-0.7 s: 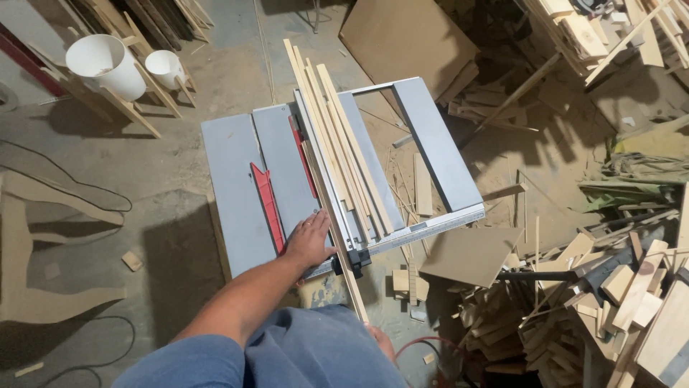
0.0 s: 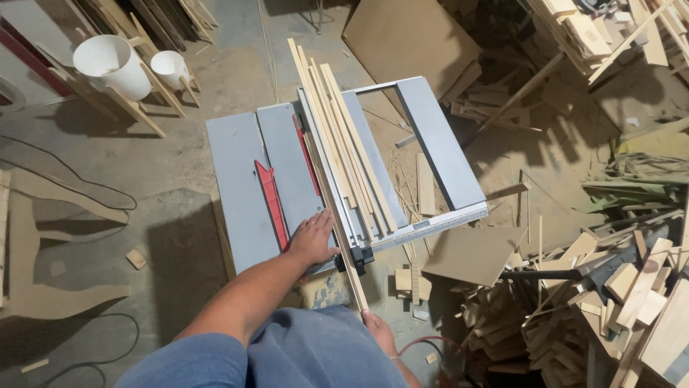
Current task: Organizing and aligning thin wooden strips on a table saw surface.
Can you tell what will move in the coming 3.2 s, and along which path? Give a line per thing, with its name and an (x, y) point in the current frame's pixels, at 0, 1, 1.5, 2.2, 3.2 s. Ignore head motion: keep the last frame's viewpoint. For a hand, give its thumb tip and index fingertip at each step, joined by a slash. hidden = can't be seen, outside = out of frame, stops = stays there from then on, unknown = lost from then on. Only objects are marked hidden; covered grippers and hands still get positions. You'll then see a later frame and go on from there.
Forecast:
long thin wooden strip: (336, 223) (332, 214) (330, 209) (327, 201) (324, 193)
left hand: (340, 251)/(333, 213) (336, 249)/(332, 221) (340, 254)/(332, 224) (349, 264)/(337, 230) (348, 300)/(348, 254)
right hand: (366, 309)/(368, 329) (360, 300)/(356, 316) (358, 293)/(354, 309) (353, 284)/(353, 300) (354, 273)/(365, 277)

